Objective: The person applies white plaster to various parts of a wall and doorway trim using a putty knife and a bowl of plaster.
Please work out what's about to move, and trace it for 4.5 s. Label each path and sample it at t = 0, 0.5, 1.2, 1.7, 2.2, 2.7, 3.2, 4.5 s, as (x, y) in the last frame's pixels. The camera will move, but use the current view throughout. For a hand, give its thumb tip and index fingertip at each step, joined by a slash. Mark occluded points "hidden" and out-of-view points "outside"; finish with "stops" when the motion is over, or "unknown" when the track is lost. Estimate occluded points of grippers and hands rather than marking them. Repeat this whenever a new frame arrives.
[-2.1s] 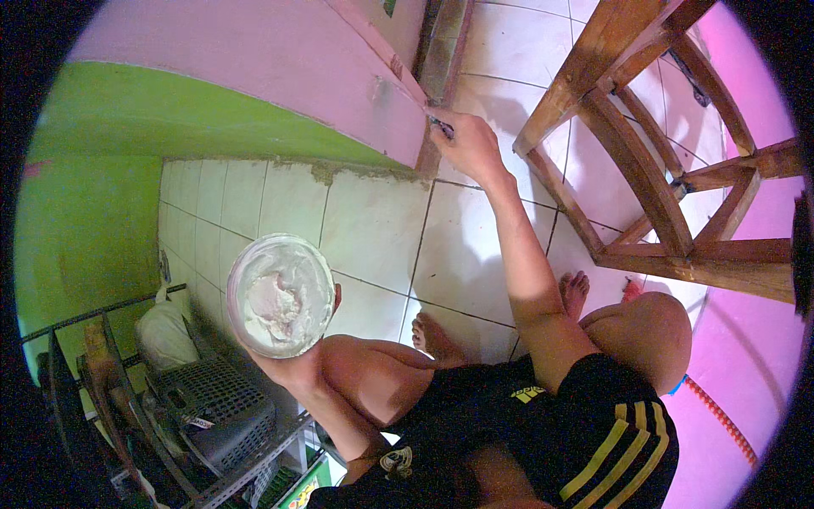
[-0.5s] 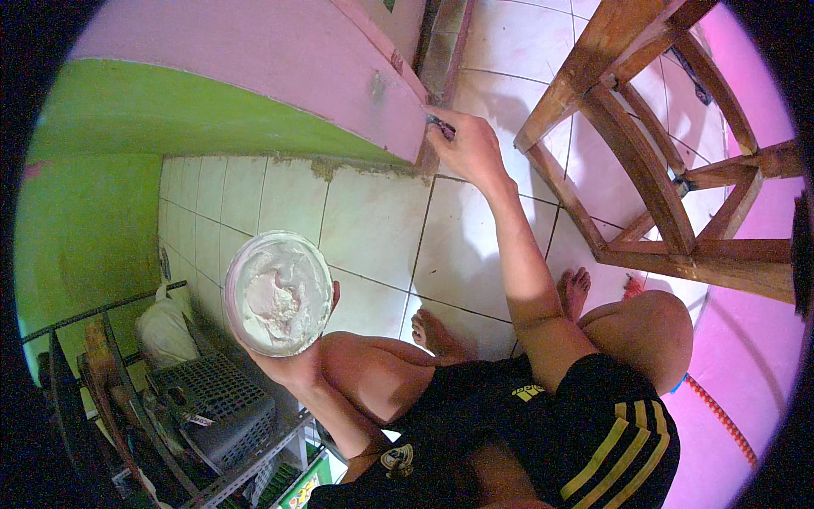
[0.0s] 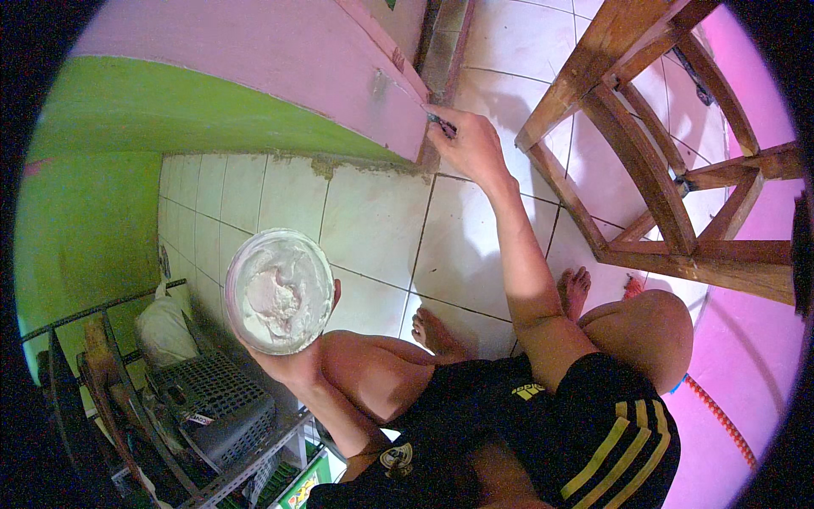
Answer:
putty knife with dark handle: (420, 107) (412, 107) (404, 134) (424, 104) (408, 113) (411, 130) (399, 126) (420, 79)
right hand: (434, 130)/(432, 109) (425, 130)/(421, 110) (424, 156)/(414, 133) (437, 125)/(433, 110) (418, 134)/(412, 111) (426, 153)/(417, 127) (414, 154)/(409, 131) (431, 111)/(428, 86)

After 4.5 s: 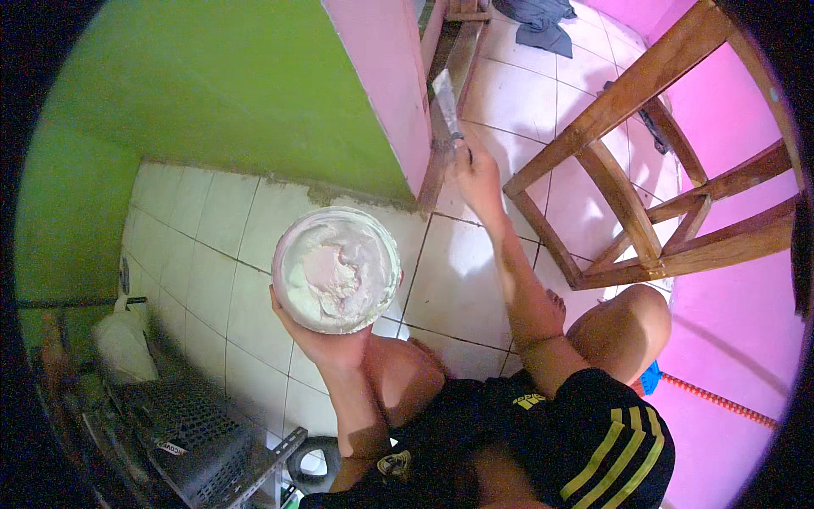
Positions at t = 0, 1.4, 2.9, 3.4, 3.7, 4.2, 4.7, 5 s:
round tub of white plaster: (336, 270) (311, 291) (306, 293) (304, 294) (303, 295) (305, 291) hidden hidden
putty knife with dark handle: (453, 121) (452, 125) (456, 117) (459, 103) (463, 121) (461, 125) (455, 125) (453, 125)
left hand: (278, 282)/(306, 242) (364, 312)/(267, 288) (343, 315)/(267, 290) (254, 308)/(267, 278) (251, 313)/(267, 275) (254, 306)/(268, 270) unknown
right hand: (458, 147)/(456, 128) (471, 147)/(460, 124) (471, 122)/(471, 116) (475, 101)/(481, 93) (479, 123)/(481, 112) (478, 130)/(475, 128) (473, 132)/(468, 131) (471, 129)/(467, 127)

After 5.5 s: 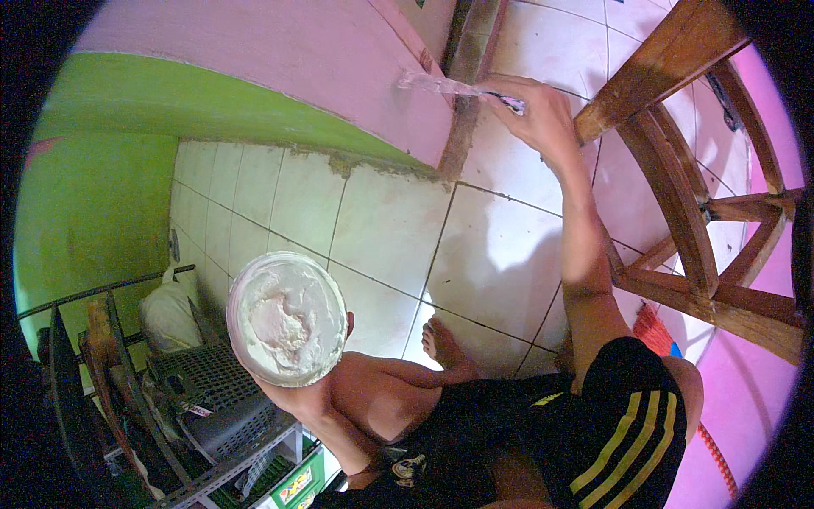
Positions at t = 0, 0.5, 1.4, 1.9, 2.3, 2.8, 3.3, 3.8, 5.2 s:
putty knife with dark handle: (463, 89) (469, 78) (462, 83) (466, 88) (461, 85) (466, 87) (461, 88) (471, 87) (432, 108)
right hand: (487, 97)/(486, 85) (495, 84)/(489, 79) (485, 92)/(483, 83) (490, 95)/(490, 89) (485, 88)/(481, 90) (491, 94)/(492, 91) (486, 96)/(487, 92) (493, 94)/(494, 87) (455, 148)/(450, 125)

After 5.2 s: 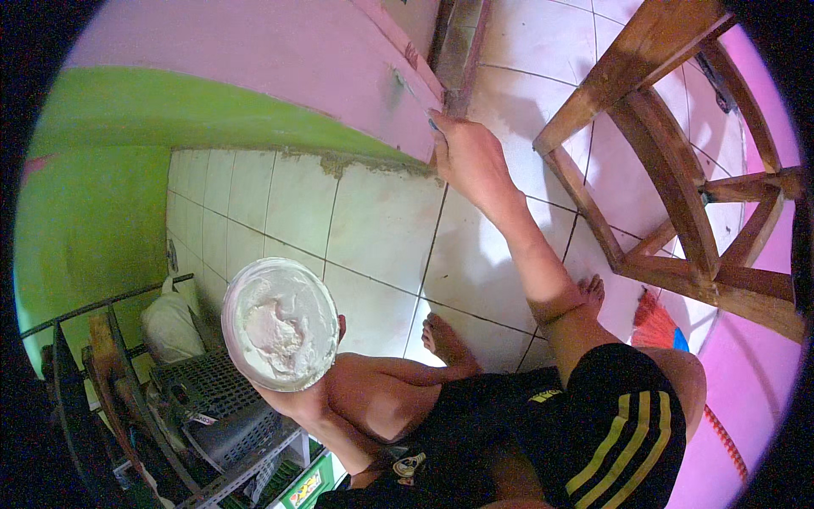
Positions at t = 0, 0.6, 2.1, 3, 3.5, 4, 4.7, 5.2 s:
round tub of white plaster: (281, 323) (280, 324) (280, 319) (281, 306) (267, 317) (270, 312) (264, 315) (260, 320)
putty knife with dark handle: (417, 102) (408, 122) (317, 342) (363, 291) (300, 280) (241, 269) (284, 312) (326, 327)
left hand: (235, 350)/(248, 307) (233, 350)/(245, 310) (243, 354)/(248, 311) (256, 343)/(252, 301) (243, 357)/(237, 302) (243, 347)/(241, 292) (247, 352)/(235, 301) (248, 356)/(235, 309)
right hand: (443, 140)/(436, 117) (426, 169)/(424, 131) (391, 350)/(349, 330) (432, 282)/(386, 287) (346, 274)/(303, 265) (257, 266)/(243, 254) (289, 310)/(286, 304) (331, 332)/(355, 325)

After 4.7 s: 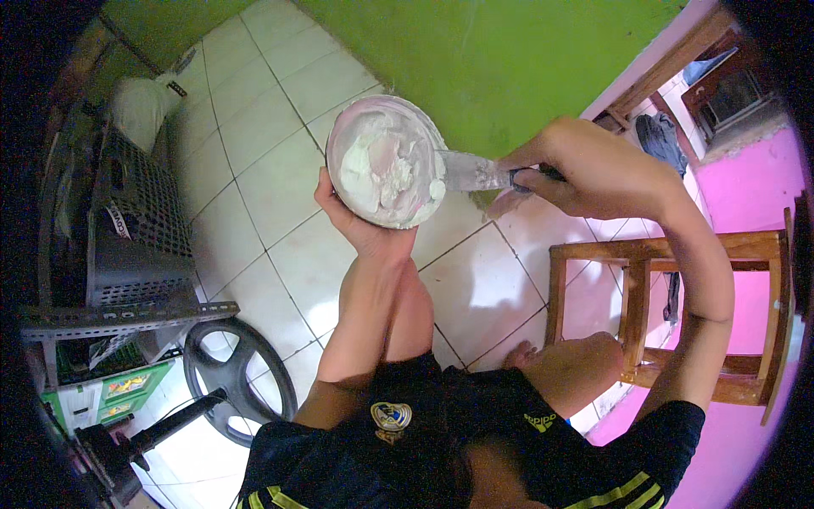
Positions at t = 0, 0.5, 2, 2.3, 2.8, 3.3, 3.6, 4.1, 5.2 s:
round tub of white plaster: (388, 162) (378, 161) (424, 163) (410, 165) (409, 158) (395, 161) (358, 165) (318, 183) (407, 188)
putty knife with dark handle: (496, 176) (493, 215) (519, 178) (485, 197) (474, 182) (465, 175) (418, 171) (366, 209) (462, 221)
left hand: (320, 171)/(363, 126) (322, 174)/(346, 131) (357, 158)/(406, 126) (352, 166)/(392, 132) (341, 165)/(390, 130) (322, 172)/(368, 134) (307, 171)/(352, 134) (341, 212)/(297, 179) (348, 196)/(378, 165)
right hand: (528, 179)/(507, 174) (519, 217)/(522, 229) (563, 186)/(542, 164) (517, 212)/(503, 191) (502, 191)/(490, 199) (481, 159)/(481, 188) (496, 169)/(497, 187) (501, 223)/(503, 208) (588, 182)/(546, 145)

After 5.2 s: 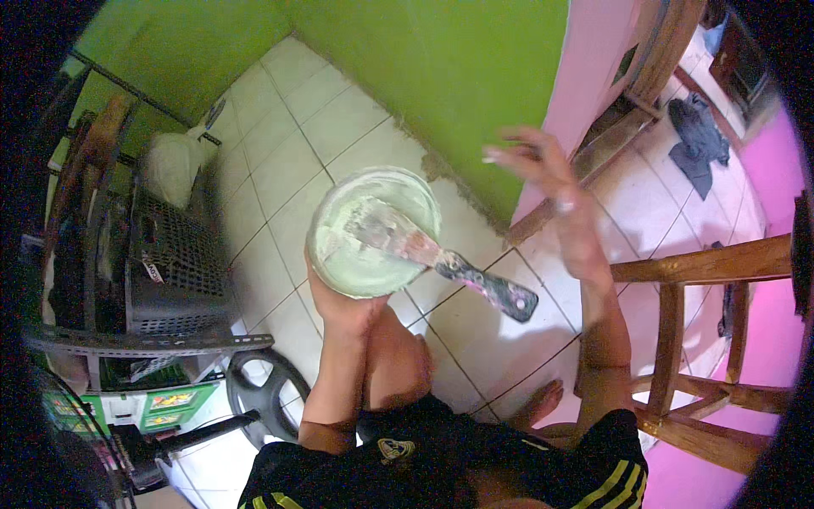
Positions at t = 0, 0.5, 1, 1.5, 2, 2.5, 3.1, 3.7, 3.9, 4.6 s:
round tub of white plaster: (375, 232) (402, 239) (402, 230) (405, 235) (434, 237) (465, 223) (388, 187) (338, 146) (333, 133) (383, 119)
putty knife with dark handle: (439, 258) (465, 283) (467, 279) (474, 274) (490, 281) (514, 259) (461, 192) (442, 156) (452, 155) (473, 166)
left hand: (315, 248)/(344, 213) (330, 234)/(374, 198) (333, 224)/(378, 189) (335, 233)/(380, 198) (367, 224)/(430, 199) (406, 216)/(461, 187) (316, 199)/(374, 162) (281, 168)/(318, 133) (283, 155)/(318, 125) (324, 131)/(361, 108)
right hand: (552, 194)/(501, 159) (481, 263)/(440, 201) (506, 246)/(490, 185) (532, 279)/(534, 271) (552, 261)/(554, 250) (588, 293)/(594, 266) (501, 212)/(487, 188) (486, 177)/(463, 160) (492, 176)/(472, 151) (484, 213)/(493, 167)

